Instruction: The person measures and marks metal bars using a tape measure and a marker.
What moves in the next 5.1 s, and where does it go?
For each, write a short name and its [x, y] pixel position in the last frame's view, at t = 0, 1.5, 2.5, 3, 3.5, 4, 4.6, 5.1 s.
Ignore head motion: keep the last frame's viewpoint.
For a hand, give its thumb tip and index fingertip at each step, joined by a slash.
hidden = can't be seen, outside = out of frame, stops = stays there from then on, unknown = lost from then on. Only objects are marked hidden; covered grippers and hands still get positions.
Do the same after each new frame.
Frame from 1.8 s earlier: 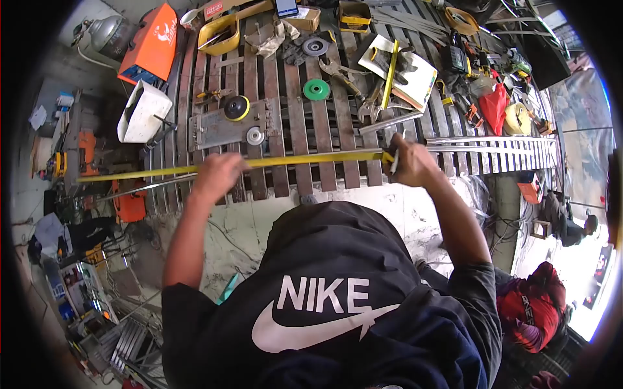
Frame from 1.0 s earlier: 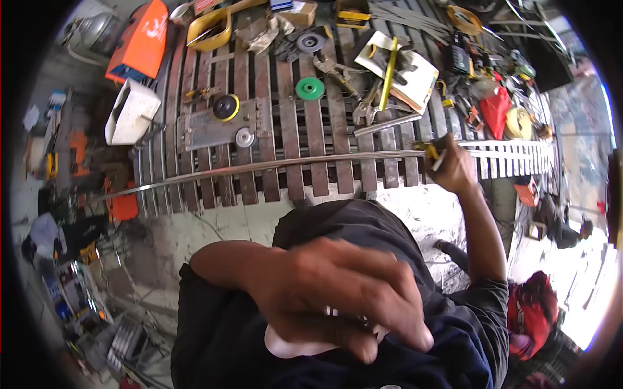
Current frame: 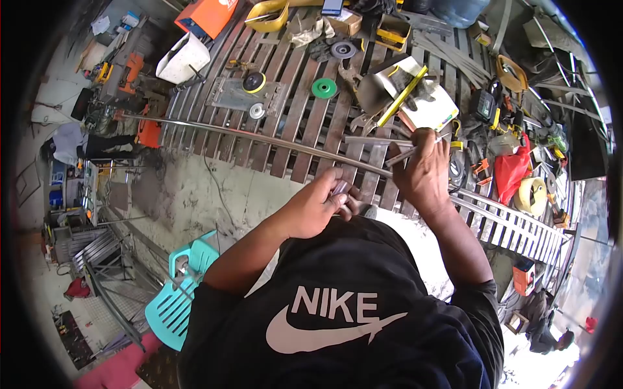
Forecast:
long shiny steel tube: [313, 151] [313, 151] [313, 151] [313, 151] [313, 151] [350, 160] [332, 142] [332, 132]
yellow strip of measuring tape: [402, 96] [402, 96] [404, 93] [369, 77] [283, 145] [285, 154] [305, 143] [320, 116]
red and white marker: [405, 156] [454, 198] [444, 159] [422, 158] [400, 158] [379, 159] [400, 182] [408, 186]
left hand: [347, 198]/[356, 182] [387, 116]/[384, 114] [379, 113]/[376, 104] [350, 104]/[350, 93] [283, 180]/[288, 184] [285, 181]/[290, 185] [296, 165]/[307, 163] [308, 130]/[319, 139]
right hand: [397, 148]/[415, 140] [453, 198]/[467, 194] [444, 164]/[445, 154] [402, 148]/[401, 141] [373, 171]/[372, 163] [378, 175]/[377, 162] [405, 173]/[400, 165] [405, 167]/[404, 160]

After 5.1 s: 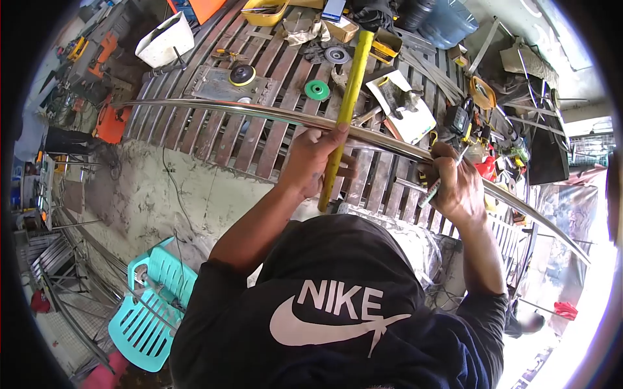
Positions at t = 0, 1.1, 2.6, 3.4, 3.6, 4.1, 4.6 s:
long shiny steel tube: [350, 132] [333, 117] [345, 113] [342, 110] [342, 111] [341, 112] [340, 116]
yellow strip of measuring tape: [346, 115] [345, 120] [358, 117] [360, 114] [361, 115] [361, 117] [361, 122]
red and white marker: [436, 185] [457, 186] [475, 192] stops
left hand: [341, 127]/[345, 138] [353, 124]/[368, 144] [365, 124]/[374, 152] [370, 122]/[375, 154] [371, 121]/[376, 154] [370, 121]/[376, 156] [369, 127]/[378, 160]
right hand: [431, 169]/[437, 163] [442, 158]/[458, 154] [457, 158]/[479, 161] [458, 155]/[484, 162] [458, 155]/[484, 161] [458, 157]/[485, 164] [455, 164]/[480, 159]

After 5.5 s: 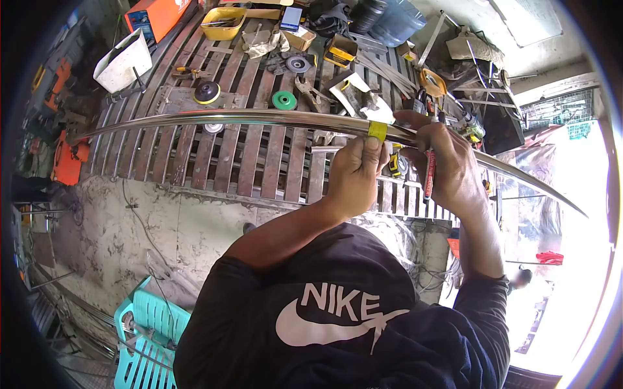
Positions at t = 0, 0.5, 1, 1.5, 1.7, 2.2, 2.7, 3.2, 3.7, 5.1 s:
red and white marker: [430, 170] [428, 169] [425, 167] [426, 170] [430, 172] [422, 167] [475, 198] [445, 203] [437, 209] [428, 203]
left hand: [373, 136]/[383, 162] [374, 134]/[385, 155] [373, 132]/[387, 150] [372, 134]/[384, 155] [373, 134]/[384, 153] [373, 136]/[386, 155] [374, 138]/[388, 156] [373, 139]/[384, 166] [377, 144]/[391, 159] [376, 147]/[386, 169]
right hand: [414, 148]/[422, 137] [404, 143]/[423, 143] [408, 146]/[404, 128] [411, 148]/[409, 134] [413, 147]/[415, 137] [415, 149]/[419, 137] [418, 175]/[429, 142] [407, 185]/[410, 154] [400, 187]/[416, 173] [400, 192]/[411, 169]

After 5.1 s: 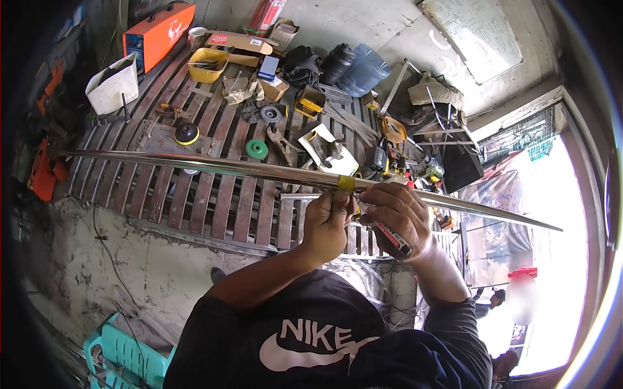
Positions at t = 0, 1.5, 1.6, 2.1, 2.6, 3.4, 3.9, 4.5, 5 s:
red and white marker: [388, 232] [398, 191] [398, 190] [397, 198] [390, 199] [405, 137] [359, 158] [358, 151] [358, 145]
right hand: [365, 227]/[373, 207] [368, 196]/[383, 180] [369, 195]/[383, 179] [364, 198]/[381, 181] [358, 201]/[376, 183] [386, 142]/[392, 140] [345, 166]/[361, 175] [347, 169]/[358, 169] [346, 156]/[359, 159]

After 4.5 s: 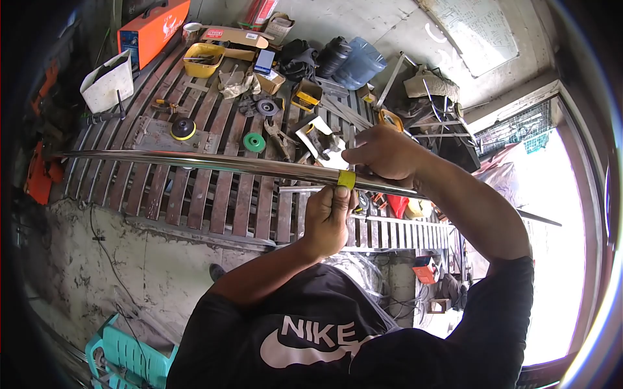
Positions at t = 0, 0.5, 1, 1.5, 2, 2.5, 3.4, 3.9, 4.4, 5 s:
long shiny steel tube: [329, 176] [329, 177] [331, 172] [331, 168] [331, 177] [330, 177] [364, 169] [338, 206] [327, 207] [360, 211]
yellow strip of measuring tape: [347, 179] [346, 178] [346, 177] [346, 175] [347, 176] [347, 176] [289, 190] [275, 206] [245, 255] [275, 174]
red and white marker: [360, 142] [359, 136] [366, 125] [372, 118] [377, 116] [420, 84] [376, 212] [347, 228] [331, 238] [344, 229]
left hand: [343, 187]/[350, 208] [343, 187]/[350, 206] [345, 186]/[350, 205] [346, 184]/[351, 205] [344, 185]/[350, 205] [344, 185]/[349, 206] [293, 191]/[300, 206] [278, 215]/[272, 221] [237, 270]/[224, 278] [260, 177]/[261, 172]
right hand: [348, 160]/[359, 160] [348, 146]/[360, 149] [353, 139]/[364, 137] [359, 133]/[374, 121] [364, 132]/[379, 132] [399, 95]/[396, 103] [384, 205]/[375, 187] [349, 218]/[349, 214] [332, 230]/[332, 227] [343, 225]/[348, 216]

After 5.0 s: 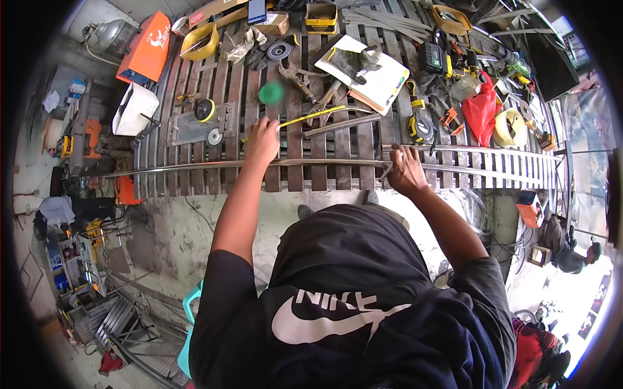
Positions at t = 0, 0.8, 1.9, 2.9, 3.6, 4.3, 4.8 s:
red and white marker: [387, 171] [391, 163] [370, 80] [358, 71] stops
blue smartphone: [257, 11] [257, 11] [257, 11] [257, 11] [257, 9] [247, 20] hidden
left hand: [276, 130]/[277, 125] [357, 165]/[355, 156] [335, 185]/[325, 178] [294, 195]/[279, 186] [271, 13]/[248, 9] [266, 3]/[246, 8] outside
right hand: [387, 165]/[393, 153] [394, 162]/[406, 152] [369, 89]/[374, 87] [412, 156]/[407, 139] [397, 324]/[390, 320] [279, 335]/[280, 336] [308, 331]/[311, 344]

